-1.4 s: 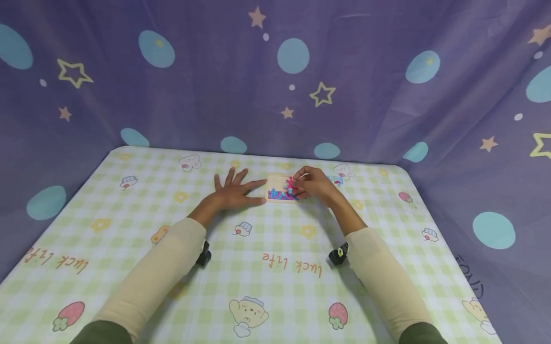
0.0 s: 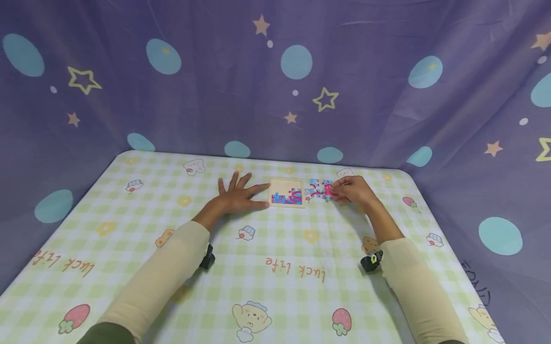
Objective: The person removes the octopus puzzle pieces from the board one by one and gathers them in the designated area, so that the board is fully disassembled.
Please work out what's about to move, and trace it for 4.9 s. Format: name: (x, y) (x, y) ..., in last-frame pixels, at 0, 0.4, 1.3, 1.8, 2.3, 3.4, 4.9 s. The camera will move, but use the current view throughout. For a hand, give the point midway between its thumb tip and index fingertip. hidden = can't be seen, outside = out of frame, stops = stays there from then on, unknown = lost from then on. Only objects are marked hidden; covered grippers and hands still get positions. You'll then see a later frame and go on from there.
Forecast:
right hand: (325, 188) (326, 191) (319, 187) (298, 192) (292, 194) stops

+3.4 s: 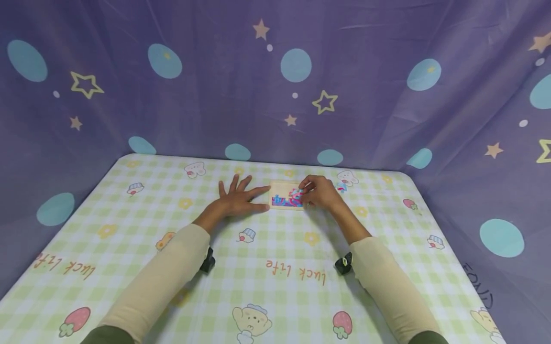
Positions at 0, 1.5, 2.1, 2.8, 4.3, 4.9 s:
pink and light blue puzzle piece: (296, 192) (297, 190) (304, 192) (322, 191) (344, 196) (344, 198)
right hand: (294, 195) (293, 195) (302, 191) (320, 188) (341, 196) (329, 191)

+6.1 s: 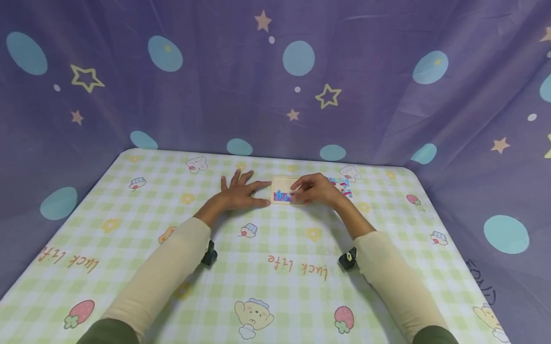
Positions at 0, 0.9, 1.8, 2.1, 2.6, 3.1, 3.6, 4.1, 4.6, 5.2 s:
blue corner puzzle piece: (279, 196) (279, 196) (280, 195) (281, 194) (283, 193) (289, 191) (302, 191) (315, 198) (318, 202) (318, 204)
right hand: (287, 194) (279, 196) (279, 195) (278, 194) (282, 192) (287, 190) (300, 190) (314, 196) (317, 202) (306, 195)

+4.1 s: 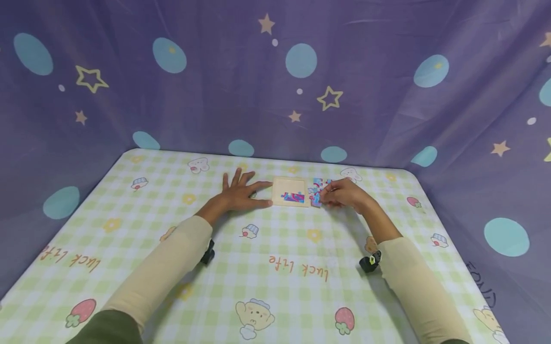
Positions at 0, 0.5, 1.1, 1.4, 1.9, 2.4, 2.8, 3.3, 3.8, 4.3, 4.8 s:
purple and blue edge puzzle piece: (288, 198) (288, 198) (288, 198) (288, 198) (288, 198) (289, 197) (289, 196) (288, 196) (290, 193) (301, 187) (335, 199)
right hand: (315, 198) (318, 203) (307, 197) (296, 197) (292, 197) (292, 198) (292, 198) (289, 196) (291, 192) (303, 188) (335, 195)

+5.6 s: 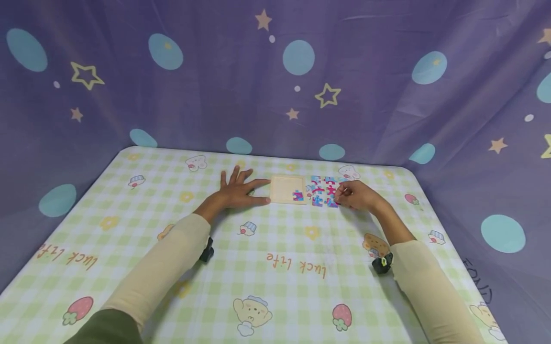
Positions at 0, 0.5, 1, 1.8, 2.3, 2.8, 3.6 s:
magenta and blue corner puzzle piece: (298, 196) (298, 196) (298, 196) (298, 194) (316, 190) (338, 195) (349, 203)
right hand: (330, 199) (307, 193) (294, 197) (295, 193) (313, 187) (335, 192) (346, 201)

